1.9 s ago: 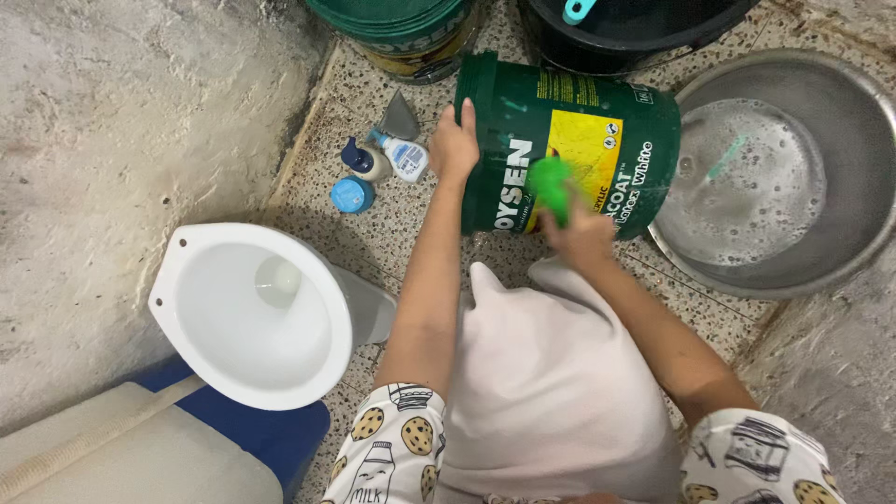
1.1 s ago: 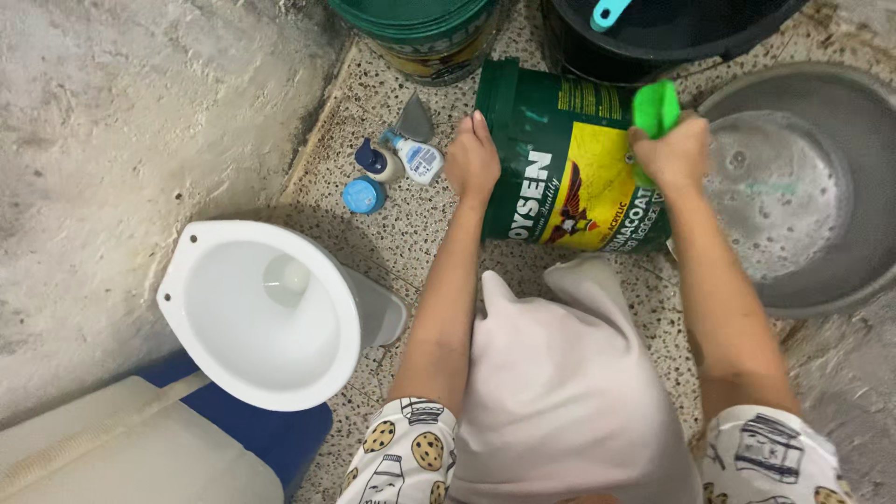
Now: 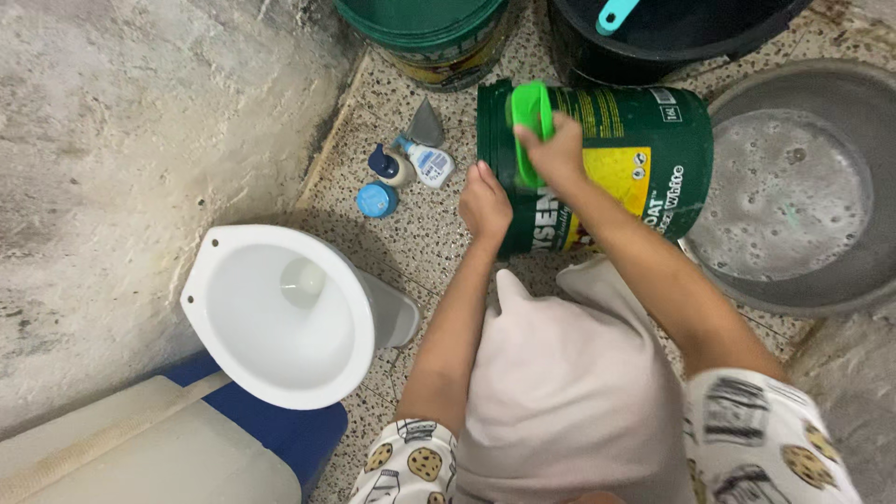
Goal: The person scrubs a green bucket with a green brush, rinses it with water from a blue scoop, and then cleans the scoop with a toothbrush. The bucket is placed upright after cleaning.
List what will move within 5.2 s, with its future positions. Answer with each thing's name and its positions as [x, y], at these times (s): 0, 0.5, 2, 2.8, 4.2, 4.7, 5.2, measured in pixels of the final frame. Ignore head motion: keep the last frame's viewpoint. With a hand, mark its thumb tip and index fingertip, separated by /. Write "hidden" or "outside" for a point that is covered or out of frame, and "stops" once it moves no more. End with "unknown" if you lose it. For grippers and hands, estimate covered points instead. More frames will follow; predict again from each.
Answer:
green paint bucket: [595, 168] [597, 171] [579, 168] [556, 166] stops
green scrub brush: [531, 126] [530, 135] [705, 161] [760, 262] [676, 212] [687, 163] [618, 151]
left hand: [484, 162]/[485, 174] [488, 162]/[488, 175] [473, 177]/[475, 185] [479, 155]/[445, 158] [486, 154]/[476, 125] stops
right hand: [517, 130]/[526, 125] [516, 136]/[533, 129] [685, 170]/[726, 164] [747, 244]/[778, 250] [658, 221]/[681, 218] [667, 163]/[696, 161] [606, 172]/[638, 162]

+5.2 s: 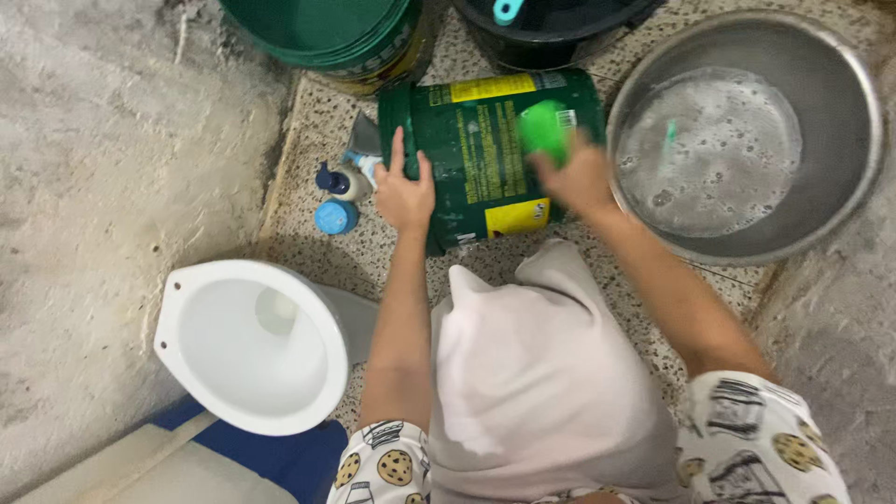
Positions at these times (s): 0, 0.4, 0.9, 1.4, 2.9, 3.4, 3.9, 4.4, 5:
green scrub brush: [545, 133] [532, 155] [505, 90] [442, 159] [721, 184] [682, 209] [621, 125] [619, 195] [615, 192]
left hand: [418, 156]/[397, 128] [394, 164]/[389, 157] [397, 167]/[390, 159] [395, 174]/[388, 165] [434, 159]/[408, 163] [416, 130]/[384, 108] [414, 130]/[396, 112] [424, 132]/[404, 113] [420, 124]/[400, 110]
right hand: [536, 155]/[566, 141] [522, 178]/[554, 160] [491, 102]/[523, 91] [439, 183]/[460, 149] [688, 184]/[727, 173] [663, 206]/[679, 193] [607, 135]/[631, 119] [599, 208]/[620, 201] [597, 206]/[616, 194]

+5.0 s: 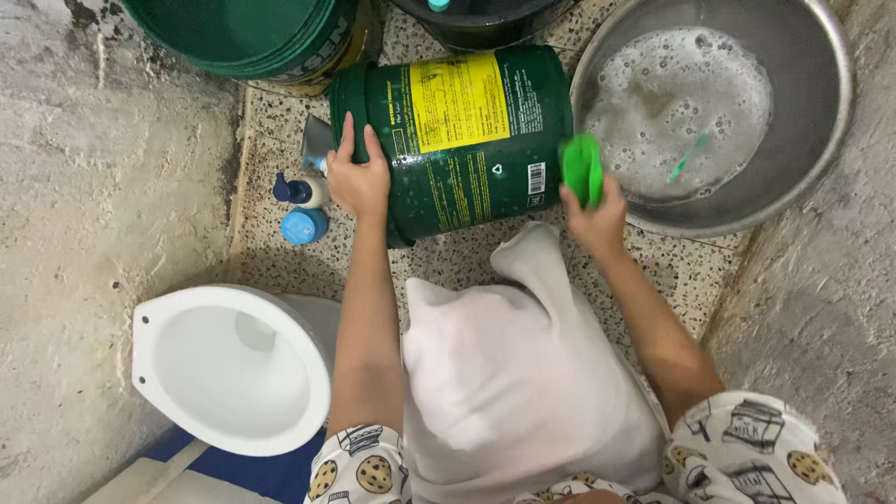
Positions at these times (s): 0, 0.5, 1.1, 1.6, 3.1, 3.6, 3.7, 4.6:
green paint bucket: [452, 143] [454, 146] [455, 149] [460, 140] [475, 146] [478, 165] [469, 155] [452, 140]
green scrub brush: [581, 172] [571, 78] [581, 182] [403, 159] [424, 164] [518, 168] [510, 173] [570, 120]
left hand: [369, 130]/[346, 117] [369, 132]/[346, 116] [371, 129]/[348, 115] [359, 141]/[354, 122] [373, 182]/[379, 191] [393, 130]/[366, 148] [390, 146]/[361, 151] [353, 159]/[350, 169]
right hand: [565, 189]/[583, 174] [555, 90]/[571, 78] [563, 198]/[584, 182] [405, 185]/[417, 141] [419, 181]/[424, 153] [507, 195]/[521, 165] [501, 196]/[513, 159] [539, 129]/[567, 118]

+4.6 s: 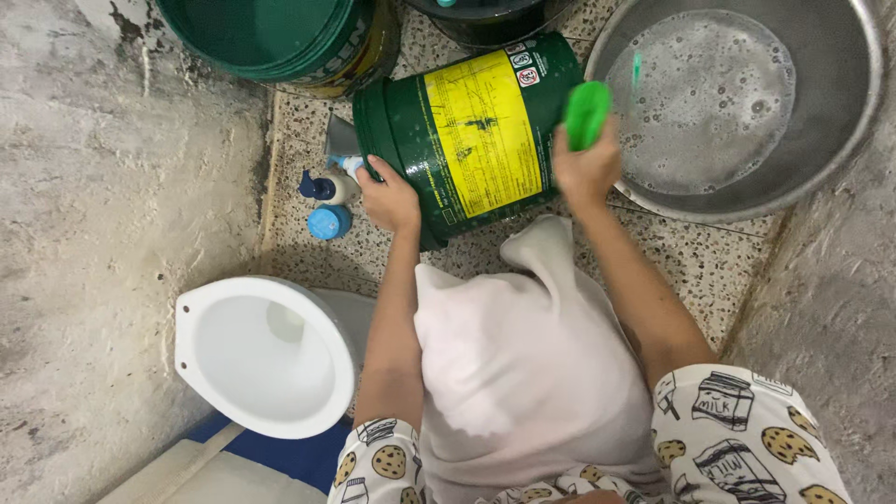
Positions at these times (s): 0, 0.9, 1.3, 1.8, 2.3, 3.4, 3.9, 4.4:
green paint bucket: [469, 140] [477, 141] [468, 140] [474, 140] [482, 143] [485, 139] stops
green scrub brush: [585, 118] [470, 123] [544, 62] [733, 182] [624, 142] [601, 95] [565, 107] [559, 59]
left hand: [373, 159]/[370, 169] [370, 167]/[374, 173] [367, 164]/[372, 169] [374, 191]/[382, 200] [368, 138]/[332, 134] [409, 121]/[386, 132] [408, 114]/[386, 143] [379, 131]/[386, 138]
right hand: [554, 127]/[582, 116] [453, 149]/[464, 118] [531, 81]/[553, 64] [713, 166]/[767, 153] [625, 137]/[628, 124] [588, 116]/[610, 98] [549, 128]/[577, 113] [540, 79]/[564, 68]

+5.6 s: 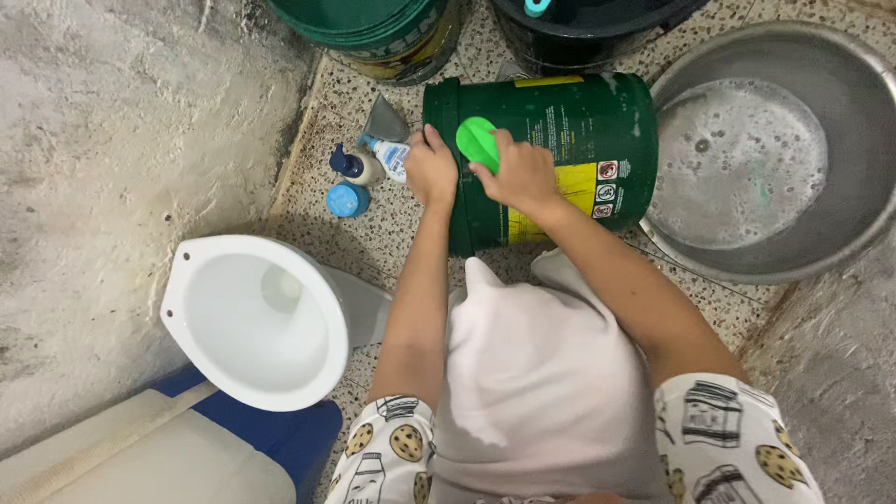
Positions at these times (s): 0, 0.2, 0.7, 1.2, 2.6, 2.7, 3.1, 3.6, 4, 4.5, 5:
green scrub brush: [480, 146] [557, 108] [503, 160] [660, 140] [665, 202] [679, 179] [656, 149] [472, 161] [669, 114] [720, 203] [667, 160]
left hand: [429, 127]/[430, 139] [426, 129]/[426, 139] [424, 124]/[426, 137] [463, 127]/[428, 136] [437, 175]/[421, 173] [438, 171]/[422, 167] [440, 171]/[427, 170] [438, 173]/[427, 167] [447, 169]/[433, 178] [468, 166]/[419, 159] [462, 171]/[416, 162]
right hand: [473, 171]/[494, 139] [543, 122]/[576, 125] [494, 182]/[522, 156] [641, 155]/[669, 147] [668, 193]/[669, 188] [679, 176]/[683, 169] [637, 168]/[664, 145] [468, 181]/[492, 141] [648, 115]/[684, 115] [699, 181]/[756, 166] [629, 191]/[645, 183]

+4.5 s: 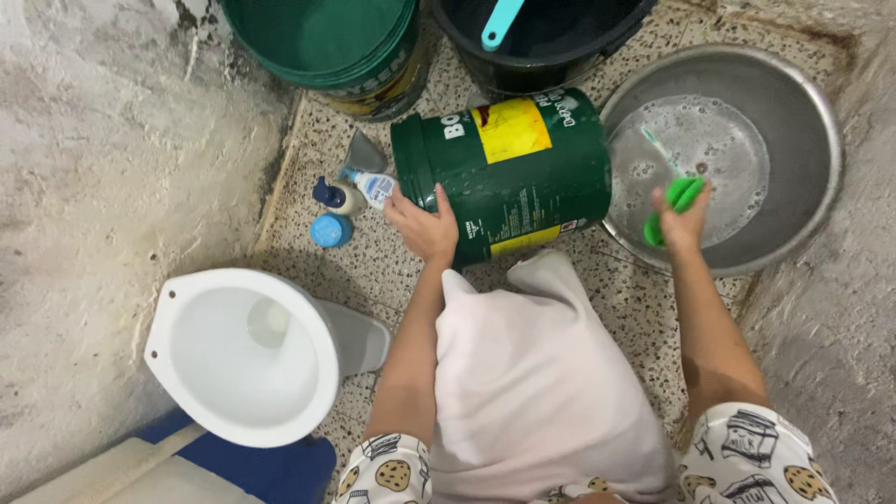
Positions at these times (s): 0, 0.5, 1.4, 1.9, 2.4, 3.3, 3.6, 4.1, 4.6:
green paint bucket: [503, 176] [497, 174] [494, 181] [467, 192] [458, 187] [486, 173] stops
green scrub brush: [675, 207] [624, 171] [518, 132] [536, 114] [711, 208] [434, 174] [396, 128] [415, 115] [428, 154]
left hand: [439, 186]/[391, 183] [434, 192]/[389, 186] [394, 212]/[372, 208] [409, 209]/[373, 189] [389, 238]/[363, 209] [397, 190]/[387, 175] [399, 193]/[391, 177] [397, 192]/[391, 188] [397, 190]/[386, 185]
right hand: [653, 188]/[703, 171] [592, 201]/[606, 193] [503, 218]/[516, 195] [527, 160]/[535, 125] [695, 203]/[736, 206] [448, 201]/[426, 148] [404, 153]/[386, 99] [421, 141]/[407, 85] [441, 181]/[428, 128]

